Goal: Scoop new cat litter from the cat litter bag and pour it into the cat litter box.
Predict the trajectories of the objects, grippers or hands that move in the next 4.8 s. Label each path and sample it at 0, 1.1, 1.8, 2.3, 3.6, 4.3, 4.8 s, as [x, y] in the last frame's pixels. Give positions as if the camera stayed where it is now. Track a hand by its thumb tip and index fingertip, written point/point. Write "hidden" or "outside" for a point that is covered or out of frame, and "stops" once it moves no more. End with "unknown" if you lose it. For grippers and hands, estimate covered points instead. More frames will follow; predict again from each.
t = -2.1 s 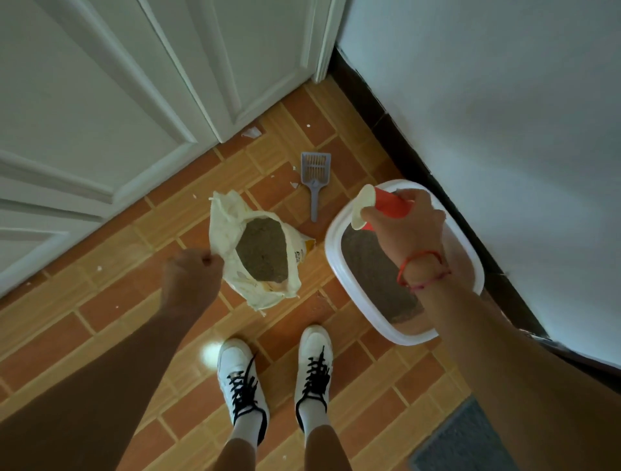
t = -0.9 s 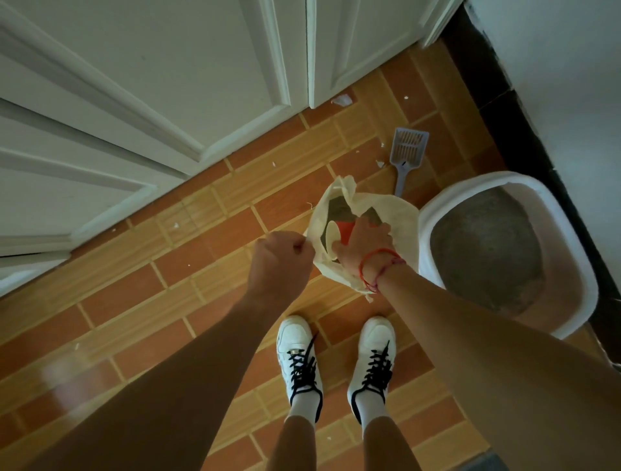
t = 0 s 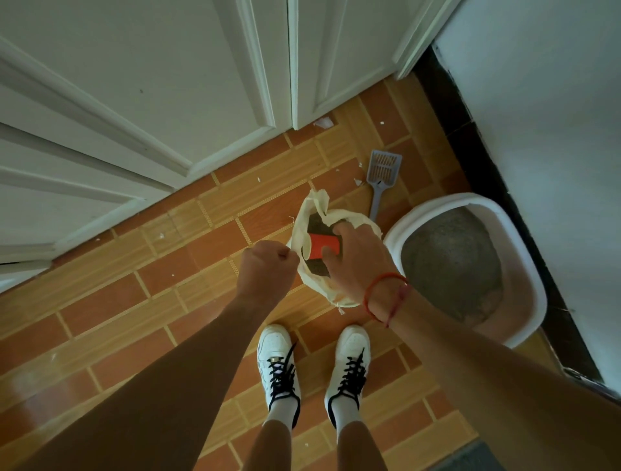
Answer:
red paper cup: [321, 247] [329, 249] [299, 255] [201, 264] hidden [108, 253] hidden
white and yellow cat litter bag: [325, 248] [331, 248] [314, 249] [240, 250] [155, 225] [136, 216] [136, 216]
left hand: [289, 249]/[295, 257] [278, 244]/[280, 260] [232, 261]/[234, 277] [127, 286]/[138, 306] [13, 250]/[17, 252] [26, 241]/[33, 244] [61, 219]/[14, 175]
right hand: [324, 244]/[334, 228] [392, 237]/[399, 248] [382, 241]/[382, 254] [277, 229]/[276, 246] [154, 183]/[157, 181] [165, 184]/[186, 173] [219, 157]/[265, 92]

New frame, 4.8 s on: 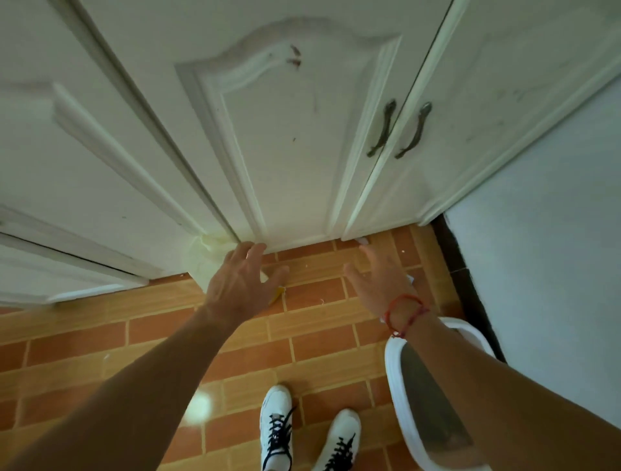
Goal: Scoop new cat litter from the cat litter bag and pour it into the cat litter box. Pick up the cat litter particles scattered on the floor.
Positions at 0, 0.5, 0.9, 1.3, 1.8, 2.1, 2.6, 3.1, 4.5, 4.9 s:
left hand: [285, 267]/[262, 245] [468, 341]/[403, 258] [583, 452]/[485, 311] outside/[513, 401] outside outside outside [355, 430]/[351, 398] [347, 364]/[360, 380] [346, 366]/[359, 382]
right hand: [345, 262]/[359, 242] [547, 373]/[554, 330] outside outside outside outside outside [373, 456]/[390, 439] [365, 405]/[363, 404] [368, 404]/[366, 406]

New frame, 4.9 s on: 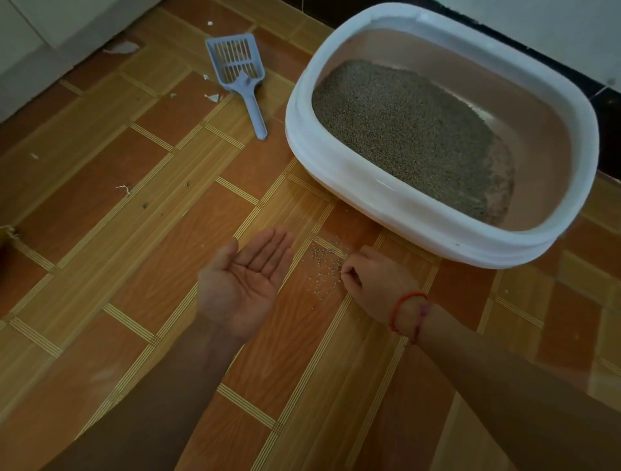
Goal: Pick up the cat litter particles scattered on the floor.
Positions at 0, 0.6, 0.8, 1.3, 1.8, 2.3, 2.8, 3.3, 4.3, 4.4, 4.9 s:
small bunch of gray litter particles: [330, 273] [291, 287] [278, 292] [243, 305] [244, 307] [247, 300] [239, 299] [241, 300] [238, 298] [238, 300] [242, 303]
left hand: [242, 237]/[285, 234] [264, 256]/[305, 252] [264, 253]/[301, 251] [244, 254]/[280, 250] [248, 257]/[283, 254] [252, 256]/[286, 254] [243, 257]/[273, 254] [244, 259]/[275, 256] [242, 259]/[274, 256] [241, 260]/[274, 257] [245, 263]/[278, 260]
right hand: [345, 268]/[345, 276] [264, 282]/[264, 286] [273, 281]/[267, 281] [345, 274]/[340, 278] [338, 271]/[336, 278] [279, 283]/[277, 282] [323, 266]/[318, 272] [315, 266]/[315, 274] [316, 275]/[314, 279] [313, 276]/[312, 279] [280, 273]/[282, 274]

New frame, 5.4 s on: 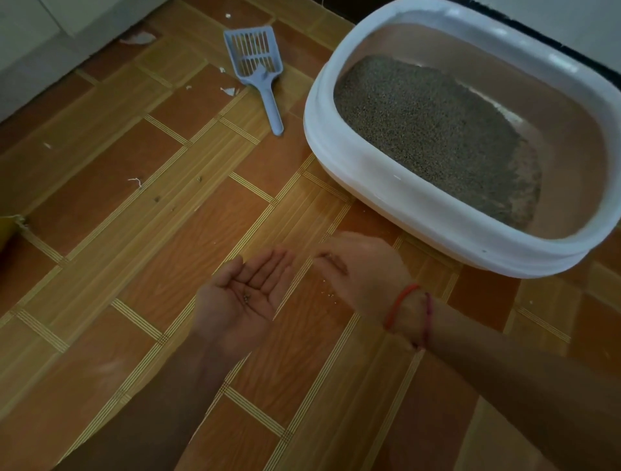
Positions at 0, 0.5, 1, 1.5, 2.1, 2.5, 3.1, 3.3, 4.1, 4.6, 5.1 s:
small bunch of gray litter particles: [245, 297] [245, 294] [251, 294] [254, 295] [258, 300] [251, 297] [250, 299] [258, 303] [250, 299] stops
left hand: [251, 254]/[281, 250] [248, 253]/[279, 249] [256, 252]/[286, 250] [257, 254]/[290, 252] [262, 258]/[298, 257] [255, 257]/[287, 253] [254, 259]/[287, 255] [262, 265]/[300, 259] [255, 258]/[286, 255] [254, 261]/[287, 257] [252, 257]/[282, 254]
right hand: [317, 256]/[313, 257] [331, 248]/[327, 247] [329, 247]/[329, 251] [320, 248]/[325, 253] [290, 271]/[291, 270] [331, 258]/[329, 258] [303, 264]/[304, 266] [269, 287]/[268, 287] [323, 249]/[321, 251] [292, 266]/[292, 267] [320, 249]/[317, 255]

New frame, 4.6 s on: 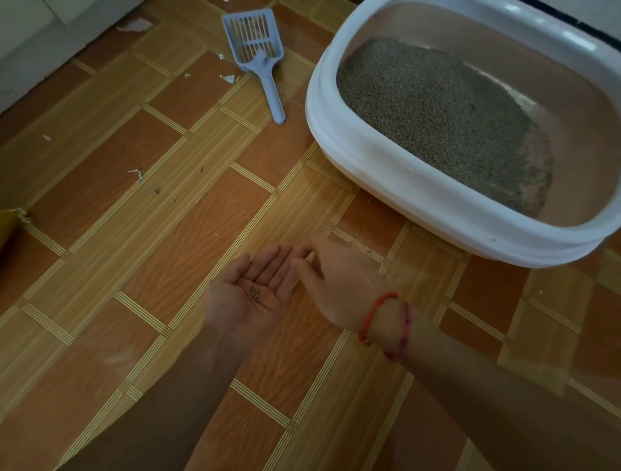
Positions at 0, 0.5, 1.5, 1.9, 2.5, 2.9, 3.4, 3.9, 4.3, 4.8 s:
small bunch of gray litter particles: [254, 293] [250, 291] [261, 288] [264, 288] [259, 290] [263, 293] [270, 296] [261, 290] [262, 292] [268, 299]
left hand: [257, 253]/[290, 248] [254, 248]/[285, 244] [264, 247]/[294, 244] [268, 248]/[298, 244] [263, 247]/[292, 245] [268, 251]/[296, 248] [274, 254]/[307, 253] [265, 247]/[292, 244] [265, 249]/[294, 244] [273, 256]/[308, 251]
right hand: [295, 257]/[295, 258] [324, 239]/[321, 245] [303, 263]/[303, 268] [298, 264]/[294, 267] [336, 290]/[335, 288] [330, 285]/[330, 289] [308, 270]/[304, 269] [337, 281]/[331, 282] [331, 278]/[328, 285] [273, 282]/[274, 283]

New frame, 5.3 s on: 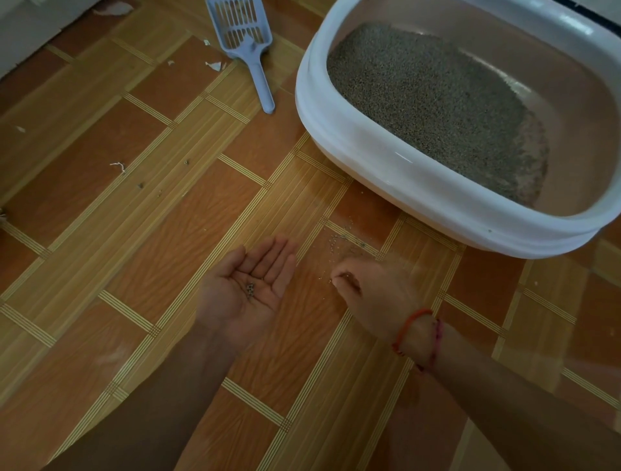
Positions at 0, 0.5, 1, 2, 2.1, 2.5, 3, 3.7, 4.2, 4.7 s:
small bunch of gray litter particles: [250, 289] [249, 289] [268, 304] [257, 299] [259, 300] [267, 306] [261, 299] [260, 298] [259, 298] [254, 294]
left hand: [254, 243]/[283, 241] [253, 245]/[283, 243] [276, 260]/[316, 260] [264, 255]/[296, 254] [265, 256]/[297, 256] [277, 262]/[318, 262] [268, 254]/[302, 255] [266, 255]/[299, 255] [265, 255]/[301, 253] [260, 249]/[292, 248]
right hand: [337, 271]/[331, 279] [333, 271]/[329, 279] [273, 281]/[274, 283] [349, 275]/[347, 284] [340, 273]/[339, 282] [268, 285]/[267, 285] [346, 270]/[339, 274] [333, 273]/[331, 280] [271, 290]/[264, 288] [352, 264]/[348, 264]

